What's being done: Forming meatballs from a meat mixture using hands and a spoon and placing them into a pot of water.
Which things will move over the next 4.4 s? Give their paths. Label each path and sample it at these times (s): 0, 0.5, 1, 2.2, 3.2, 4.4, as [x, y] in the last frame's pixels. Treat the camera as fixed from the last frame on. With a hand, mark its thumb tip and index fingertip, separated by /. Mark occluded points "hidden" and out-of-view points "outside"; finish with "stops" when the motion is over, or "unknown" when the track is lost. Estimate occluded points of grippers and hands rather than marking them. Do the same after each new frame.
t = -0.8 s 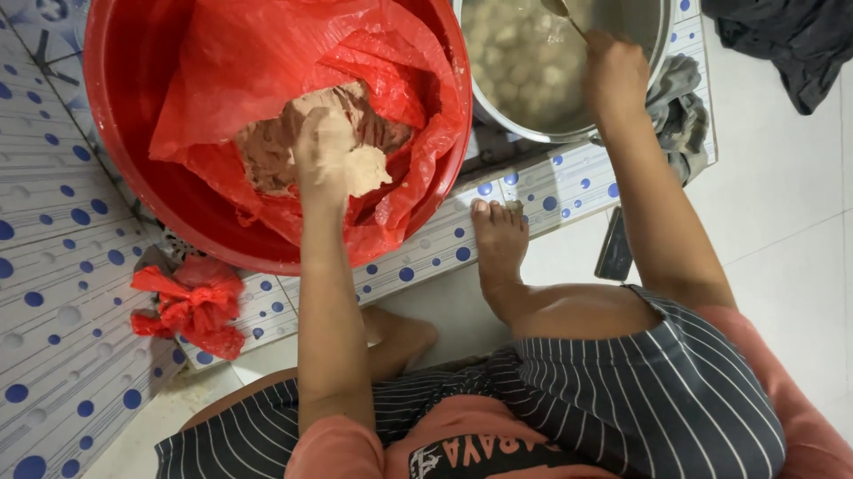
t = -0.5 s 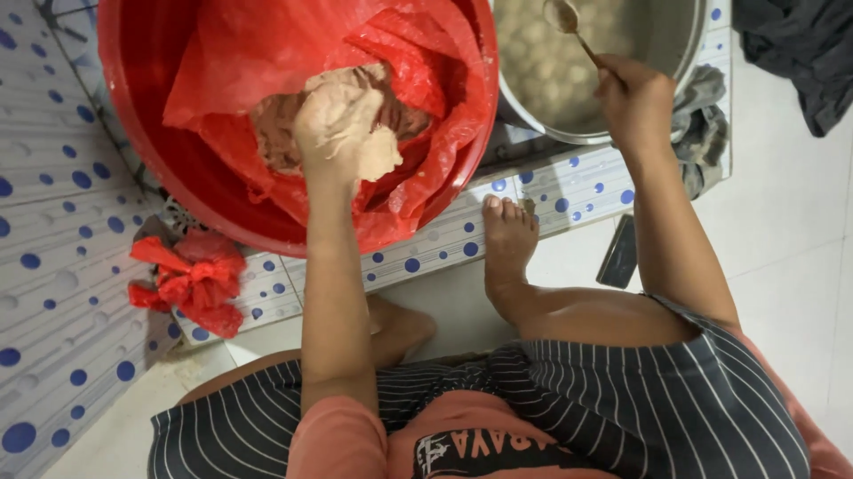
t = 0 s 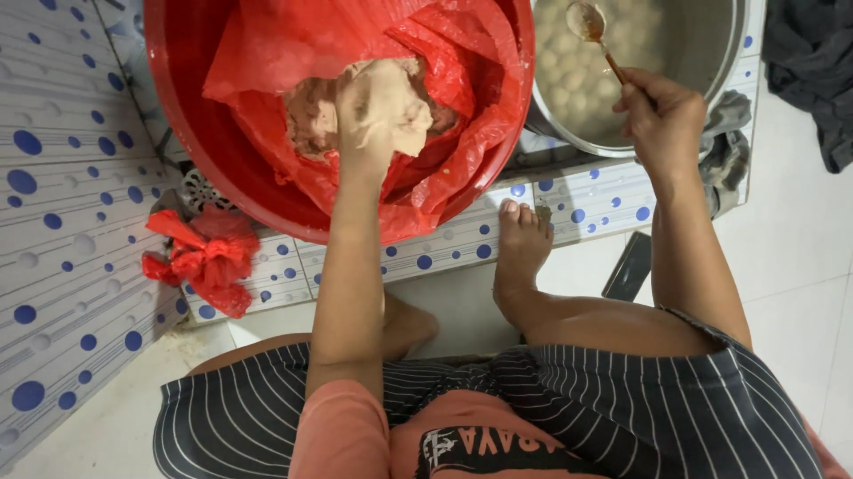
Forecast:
metal spoon: [604, 51] [604, 51] [607, 50] [462, 94] [622, 43] [598, 59]
pale meatball: hidden [386, 86] [388, 84] [424, 77] hidden hidden
left hand: [395, 79]/[398, 65] [438, 97]/[420, 73] [436, 84]/[404, 64] [456, 86]/[451, 74] [388, 139]/[391, 132] [438, 97]/[419, 73]
right hand: [629, 86]/[619, 72] [630, 90]/[620, 75] [633, 89]/[624, 75] [513, 130]/[490, 107] [643, 79]/[630, 63] [624, 90]/[613, 80]

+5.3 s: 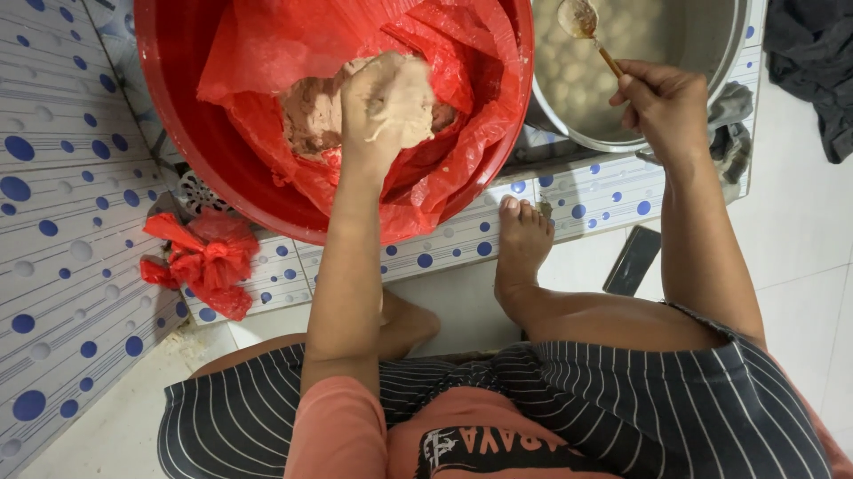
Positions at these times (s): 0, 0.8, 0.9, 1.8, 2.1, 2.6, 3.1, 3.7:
metal spoon: [596, 44] [594, 45] [595, 45] [591, 45] [594, 35] [458, 68] [469, 117] [626, 25]
pale meatball: hidden hidden [394, 85] [391, 88] [398, 87] [408, 84] [444, 100] hidden
left hand: [422, 73]/[427, 77] [424, 72]/[426, 68] [437, 92]/[420, 68] [439, 92]/[418, 77] [447, 87]/[433, 66] [454, 89]/[440, 84] [442, 94]/[436, 92] [378, 134]/[373, 114]
right hand: [623, 76]/[612, 65] [621, 78]/[611, 66] [621, 78]/[612, 67] [619, 78]/[609, 67] [620, 76]/[607, 57] [540, 122]/[503, 94] [510, 140]/[496, 135] [634, 51]/[629, 33]

